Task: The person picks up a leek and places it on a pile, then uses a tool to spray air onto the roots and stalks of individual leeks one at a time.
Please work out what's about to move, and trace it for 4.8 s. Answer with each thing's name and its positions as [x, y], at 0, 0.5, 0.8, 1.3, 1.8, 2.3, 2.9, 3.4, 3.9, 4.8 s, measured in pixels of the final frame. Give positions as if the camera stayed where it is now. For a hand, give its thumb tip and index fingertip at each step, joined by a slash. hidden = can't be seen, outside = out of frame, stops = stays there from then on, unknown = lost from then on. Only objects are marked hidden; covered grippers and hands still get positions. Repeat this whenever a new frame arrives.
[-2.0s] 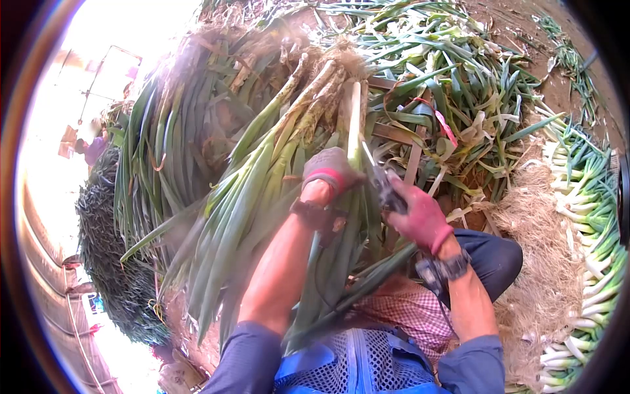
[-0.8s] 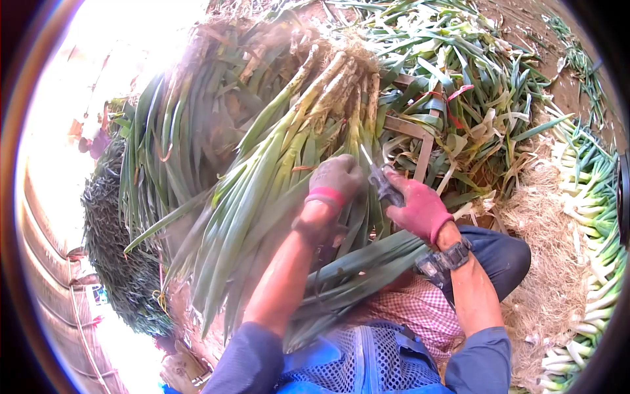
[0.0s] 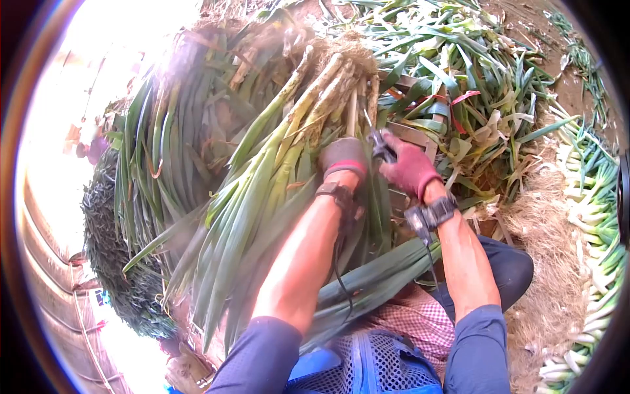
air blow gun with metal nozzle: [380, 145] [407, 202] [418, 215] [412, 211] [391, 196] [390, 128] [407, 195] [385, 175] [395, 123] [413, 202]
slender leek: [350, 158] [378, 199] [409, 221] [412, 250] [412, 250] [412, 250] [412, 250] [412, 250] [412, 250] hidden
leek with broad leaves: hidden hidden hidden [370, 165] [366, 162] [365, 158] [368, 147] [367, 152] [367, 155] [426, 209]
broad leek leaf: hidden hidden hidden hidden hidden hidden [359, 198] [381, 118] [388, 98] hidden
left hand: [356, 152]/[347, 149] [386, 211]/[370, 203] [421, 246]/[408, 236] [401, 251]/[399, 244] [374, 184]/[356, 179] [367, 173]/[356, 172] [366, 141]/[367, 137] [340, 34]/[370, 37] [378, 164]/[362, 153] [417, 240]/[407, 228]
right hand: [387, 163]/[387, 132] [409, 233]/[416, 192] [420, 239]/[426, 195] [418, 238]/[426, 194] [401, 220]/[400, 184] [397, 147]/[397, 116] [404, 224]/[408, 186] [392, 188]/[396, 154] [396, 143]/[401, 111] [411, 231]/[419, 186]

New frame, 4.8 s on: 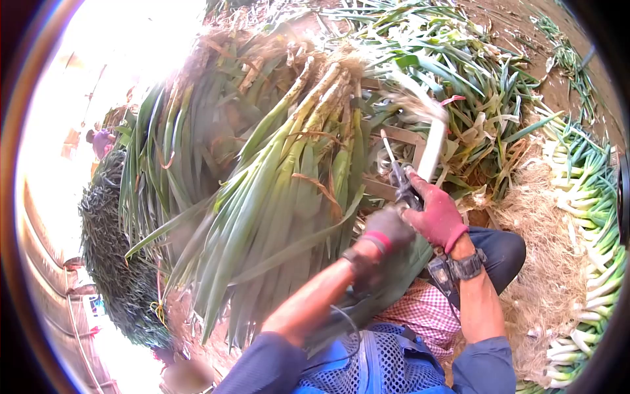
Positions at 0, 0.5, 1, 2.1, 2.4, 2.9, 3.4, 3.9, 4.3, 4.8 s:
air blow gun with metal nozzle: [405, 184] [386, 195] [369, 148] [385, 174] [386, 179] [393, 191] [429, 213] [429, 206] [408, 176] [420, 114]
leek with broad leaves: [417, 197] [397, 236] [397, 236] [397, 236] [397, 236] [397, 236] hidden hidden hidden hidden
leek with curved white stalk: [344, 158] [342, 166] [345, 159] [366, 198] [373, 206] [374, 208] [392, 190] [408, 195] [419, 209] [406, 208]
left hand: [411, 225]/[401, 217] [360, 185]/[359, 178] [350, 165]/[341, 151] [374, 209]/[363, 200] [379, 216]/[367, 208] [380, 215]/[370, 209] [396, 201]/[386, 191] [407, 203]/[400, 196] [413, 226]/[406, 216] [407, 220]/[398, 209]
right hand: [405, 209]/[409, 171] [390, 219]/[389, 182] [376, 163]/[373, 137] [389, 195]/[392, 162] [390, 195]/[391, 162] [402, 211]/[402, 176] [433, 242]/[435, 200] [438, 227]/[438, 189] [428, 191]/[413, 169] [425, 127]/[425, 103]

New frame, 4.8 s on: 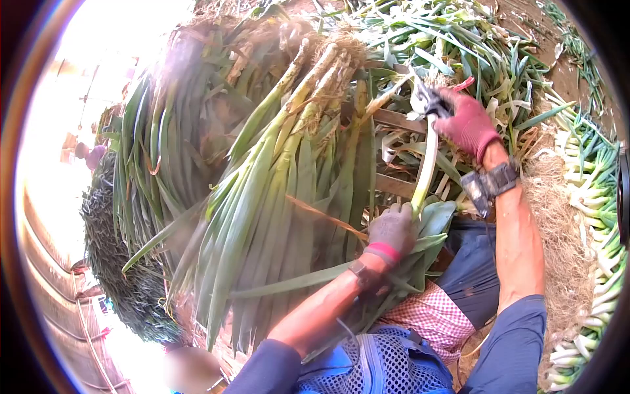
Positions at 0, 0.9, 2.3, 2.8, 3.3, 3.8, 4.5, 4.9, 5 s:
air blow gun with metal nozzle: [432, 101] [379, 165] [381, 161] [378, 188] [345, 188] [344, 181] [357, 213] [357, 150] [359, 131]
leek with curved white stalk: [416, 207] [431, 203] stops
thin yellowish leek: [348, 163] [350, 149] [370, 194] [403, 181] [389, 173] stops
leek with long white stalk: hidden hidden hidden [276, 153] [283, 138] [287, 138] [309, 154] [313, 153] [314, 154]
thick leek: hidden hidden hidden [267, 146] [272, 131] [273, 131] [296, 150] [301, 147] [302, 146]
left hand: [417, 219]/[407, 207] [361, 160]/[354, 149] [375, 210]/[362, 194] [378, 239]/[376, 219] [274, 127]/[263, 111] [294, 139]/[280, 134] [321, 151]/[292, 150] [321, 159]/[292, 151] [322, 160]/[292, 151]
right hand: [438, 118]/[438, 89] [389, 182]/[388, 153] [392, 184]/[392, 149] [379, 208]/[386, 165] [348, 217]/[352, 166] [349, 211]/[354, 157] [356, 246]/[361, 191] [355, 173]/[366, 130] [356, 151]/[369, 112]

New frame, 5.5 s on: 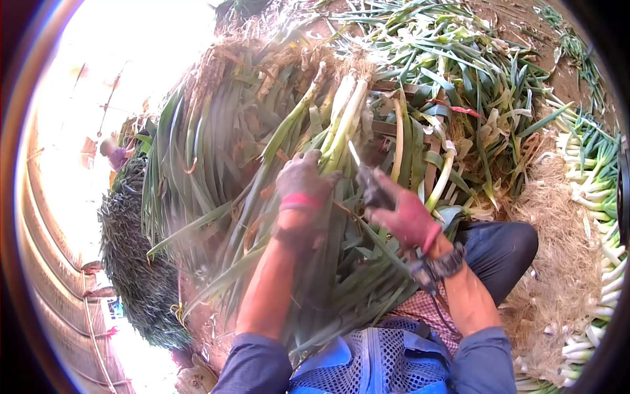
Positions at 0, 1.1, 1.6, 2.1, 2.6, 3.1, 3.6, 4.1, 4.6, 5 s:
air blow gun with metal nozzle: [370, 186] [383, 216] [416, 201] [375, 212] [353, 187] [358, 111] [364, 210] [370, 188] [387, 203] [384, 197]
leek with long white stalk: [330, 165] [345, 175] [423, 262] [417, 252] stops
thick leek: [322, 156] [326, 157] [322, 159] [322, 159] [317, 151] [320, 152] [327, 164] [348, 179] [399, 225] [399, 225]
long leek leaf with pale end: hidden hidden hidden [233, 173] [254, 158] [254, 158] [254, 158] [254, 158] [261, 162] hidden
left hand: [339, 169]/[316, 157] [351, 189]/[333, 173] [398, 242]/[392, 226] [231, 102]/[226, 97] [325, 155]/[312, 147] [334, 158]/[313, 149] [335, 168]/[319, 161] [353, 194]/[339, 190] [256, 150]/[255, 156] [247, 22]/[247, 20]
right hand: [372, 211]/[378, 172] [390, 236]/[390, 192] [413, 222]/[421, 178] [378, 235]/[382, 192] [353, 207]/[358, 170] [355, 125]/[364, 103] [367, 230]/[369, 184] [373, 204]/[376, 164] [388, 227]/[392, 187] [384, 221]/[387, 183]

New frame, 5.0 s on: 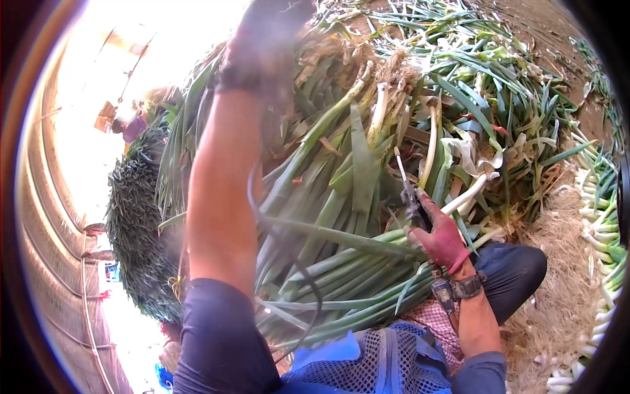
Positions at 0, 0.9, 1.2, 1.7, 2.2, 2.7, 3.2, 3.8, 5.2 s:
air blow gun with metal nozzle: [414, 205] [392, 205] [384, 154] [387, 127] [409, 210] [428, 216] [424, 222] [427, 216] [394, 175]
leek with bent root end: [320, 130] [347, 161] [350, 156] [357, 150] [360, 195] [422, 239] stops
large leek with loose skin: hidden hidden hidden hidden hidden [384, 158] [384, 158] [384, 158] [362, 159]
left hand: [312, 4]/[311, 2] [349, 171]/[341, 156] [356, 166]/[344, 152] [363, 157]/[347, 159] [366, 207]/[352, 202] [405, 201]/[393, 183] [358, 128]/[359, 123] [402, 210]/[412, 201] [361, 187]/[352, 182]
right hand: [411, 228]/[419, 191] [391, 225]/[397, 182] [386, 170]/[392, 139] [387, 143]/[394, 118] [409, 233]/[421, 192] [423, 239]/[434, 200] [421, 248]/[430, 208] [418, 236]/[431, 197] [396, 189]/[401, 155]

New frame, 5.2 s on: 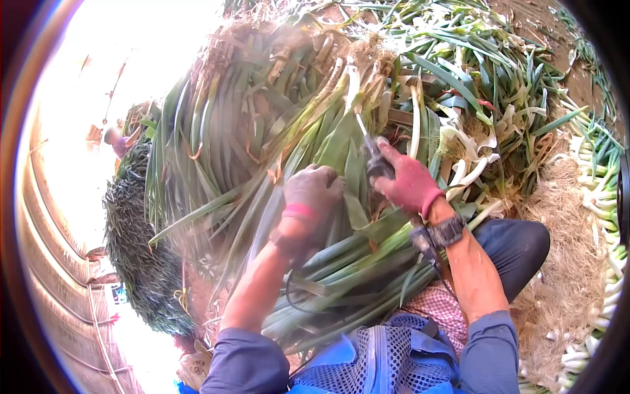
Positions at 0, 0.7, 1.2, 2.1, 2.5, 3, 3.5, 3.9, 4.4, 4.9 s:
air blow gun with metal nozzle: [376, 161] [376, 194] [369, 110] [419, 208] [451, 183] [397, 203] [388, 191] [370, 181] [356, 113] [382, 178]
large leek with loose skin: [340, 148] [341, 145] [341, 142] [376, 165] [425, 200] [405, 206] stops
leek with slim white tip: hidden hidden hidden [306, 125] [306, 125] [297, 125] [323, 136] [325, 143] [328, 143] [327, 152]
left hand: [343, 177]/[334, 174] [343, 156]/[325, 129] [342, 155]/[330, 142] [374, 175]/[360, 168] [418, 200]/[408, 193] [299, 118]/[284, 114] [336, 136]/[319, 134] [346, 146]/[315, 130] [342, 146]/[322, 139] [345, 159]/[318, 154]
right hand: [379, 175]/[381, 139] [381, 213]/[382, 172] [370, 122]/[373, 94] [425, 233]/[429, 188] [445, 204]/[453, 163] [399, 232]/[401, 185] [394, 219]/[396, 173] [375, 201]/[375, 157] [359, 127]/[362, 102] [390, 200]/[387, 156]

